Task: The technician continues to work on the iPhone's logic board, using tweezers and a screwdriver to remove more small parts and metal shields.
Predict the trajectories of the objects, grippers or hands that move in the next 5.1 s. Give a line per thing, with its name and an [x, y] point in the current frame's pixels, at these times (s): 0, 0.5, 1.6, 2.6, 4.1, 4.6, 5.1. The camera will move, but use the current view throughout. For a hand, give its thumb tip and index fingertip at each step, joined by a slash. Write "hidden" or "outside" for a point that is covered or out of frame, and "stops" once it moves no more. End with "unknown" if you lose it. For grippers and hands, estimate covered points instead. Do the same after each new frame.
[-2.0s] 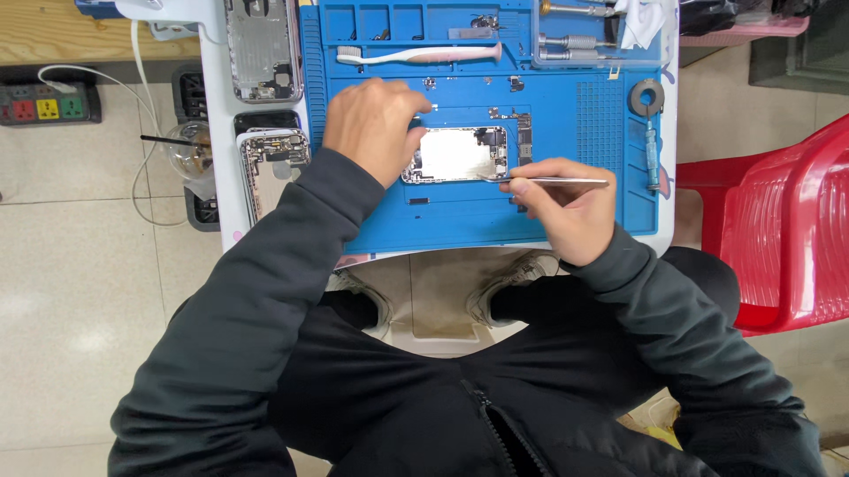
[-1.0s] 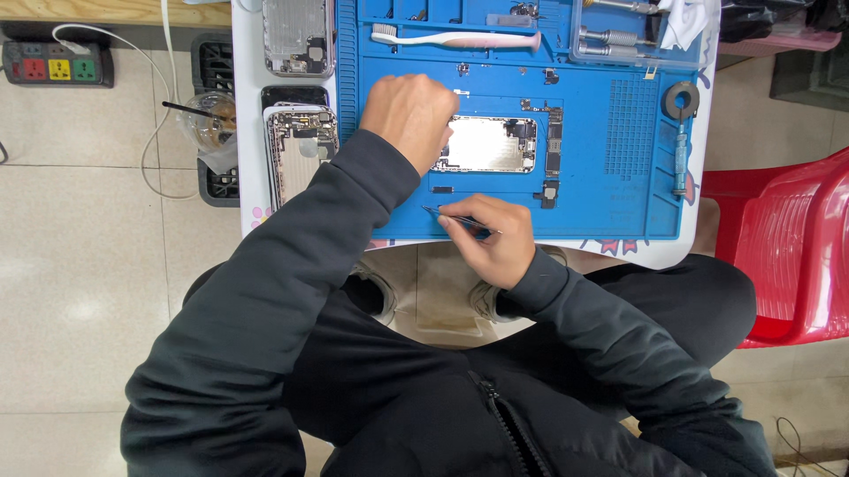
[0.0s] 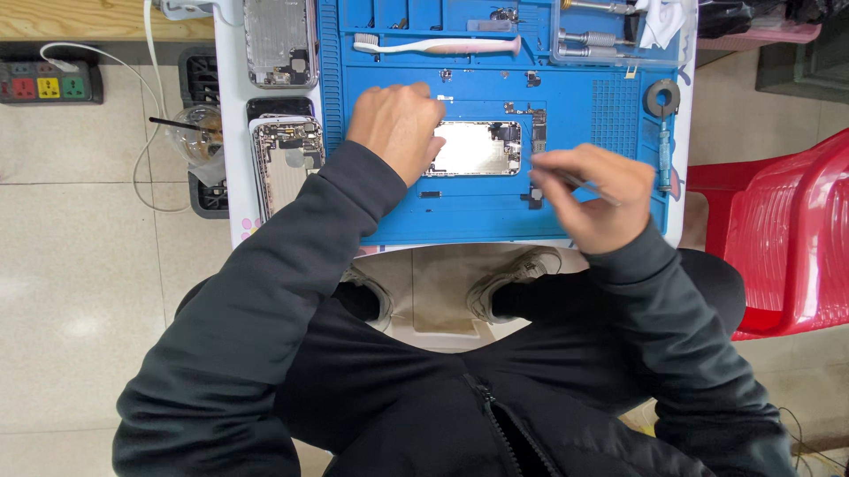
curved metal tweezers: [564, 175] [629, 137] [604, 165] [604, 165] hidden hidden hidden
light blue precision screwdriver: [665, 156] hidden hidden [621, 145] [549, 158] [523, 157] hidden
left hand: [440, 135]/[424, 130] [488, 189]/[483, 171] [493, 212]/[501, 167] [487, 208]/[498, 173] stops
right hand: [533, 172]/[535, 160] [612, 137]/[610, 123] [661, 130]/[674, 136] [612, 142]/[618, 134] [531, 152]/[541, 156] [528, 161]/[533, 154] [530, 158]/[514, 141]

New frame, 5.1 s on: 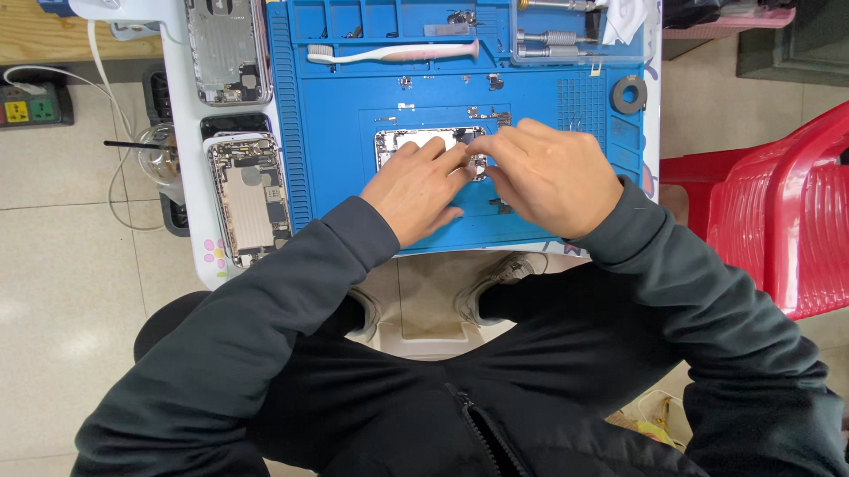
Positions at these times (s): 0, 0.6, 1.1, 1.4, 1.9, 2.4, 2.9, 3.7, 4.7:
light blue precision screwdriver: hidden hidden hidden hidden [494, 159] [496, 163] [499, 165] [503, 163] [569, 122]
left hand: [455, 209]/[463, 175] [457, 210]/[465, 175] [456, 210]/[471, 171] [456, 210]/[468, 172] [457, 209]/[464, 175] [456, 209]/[465, 176] [457, 209]/[466, 176] [457, 209]/[466, 176] [490, 148]/[496, 139]
right hand: [493, 164]/[475, 147] [491, 164]/[490, 157] [496, 158]/[487, 152] [501, 161]/[492, 154] [496, 158]/[488, 148] [492, 165]/[490, 154] [498, 169]/[489, 159] [498, 168]/[497, 154] [562, 112]/[575, 112]

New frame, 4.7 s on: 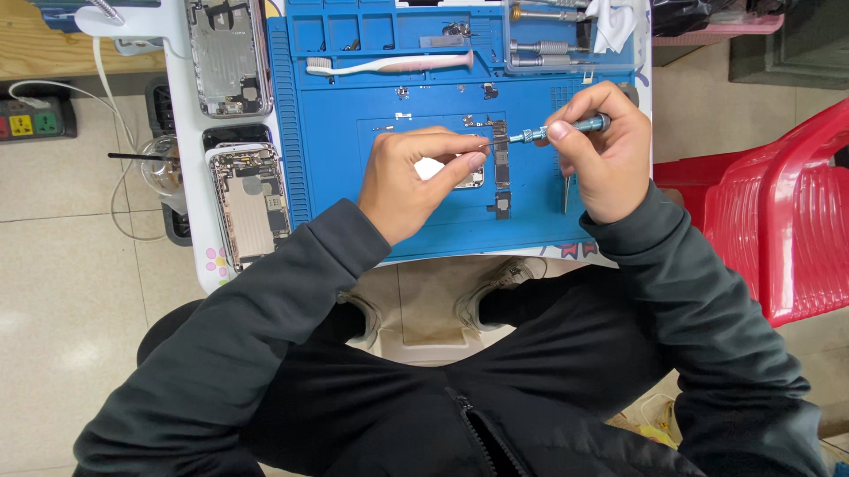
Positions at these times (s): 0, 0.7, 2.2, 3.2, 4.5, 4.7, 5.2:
curved metal tweezers: [566, 188] [566, 188] [566, 188] [576, 160] [629, 138] [647, 151] [611, 203]
light blue precision screwdriver: [557, 130] [552, 133] [637, 141] stops
left hand: [481, 157]/[487, 147] [479, 151]/[484, 151] [478, 151]/[479, 154] [476, 153]/[484, 151] [485, 167]/[491, 166] [495, 174]/[500, 169] [495, 176]/[499, 170]
right hand: [551, 121]/[564, 120] [545, 125]/[555, 124] [604, 115]/[619, 118] [577, 136]/[568, 123] [568, 133]/[572, 124] [575, 142]/[575, 130] [533, 182]/[533, 182]

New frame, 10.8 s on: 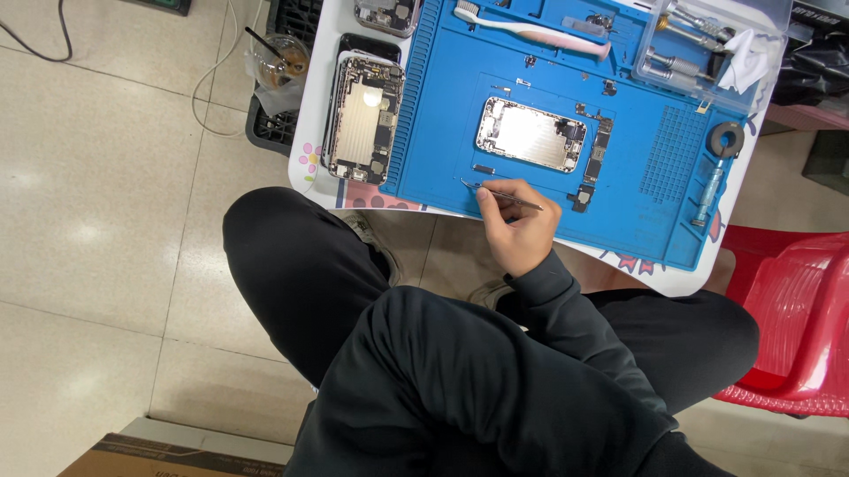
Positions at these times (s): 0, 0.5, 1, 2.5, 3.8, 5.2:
curved metal tweezers: [504, 196] [506, 198] [507, 198] [664, 156] [655, 154] [630, 132]
opened silver iPhone housing: [531, 135] [531, 135] [531, 135] [535, 129] [535, 134] [550, 177]
right hand: [487, 191]/[486, 186] [489, 192]/[486, 188] [485, 195]/[486, 185] [660, 163]/[649, 144] [652, 170]/[660, 160] [629, 126]/[603, 118]

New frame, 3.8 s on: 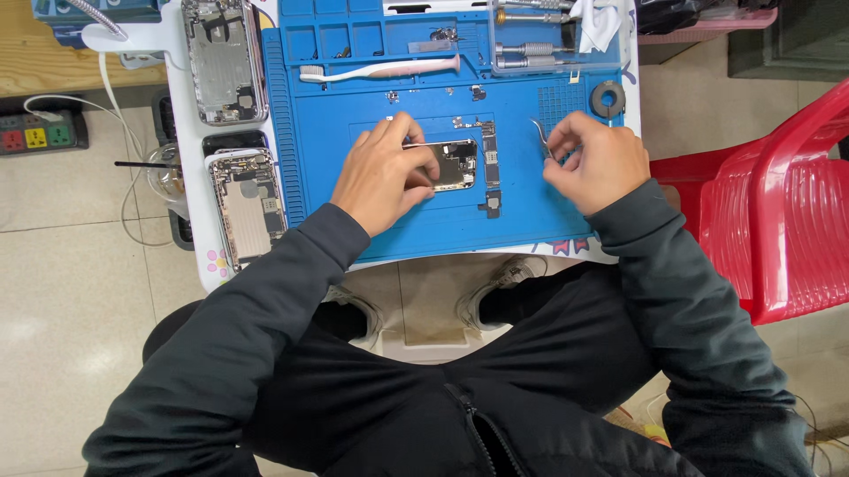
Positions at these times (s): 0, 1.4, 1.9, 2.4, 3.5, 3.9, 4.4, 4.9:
curved metal tweezers: [547, 144] [495, 151] [471, 181] [469, 185] [468, 184] [466, 186] stops
opened silver iPhone housing: [427, 167] [439, 217] [444, 220] [448, 222] [449, 221] [453, 224] stops
left hand: [426, 190]/[426, 181] [438, 172]/[446, 143] [434, 177]/[446, 148] [433, 179]/[444, 152] [433, 182]/[443, 154] [437, 185]/[447, 155] stops
right hand: [550, 161]/[553, 150] [490, 147]/[467, 145] [474, 178]/[456, 169] [475, 184]/[458, 178] [474, 186]/[455, 163] [473, 191]/[455, 164] stops

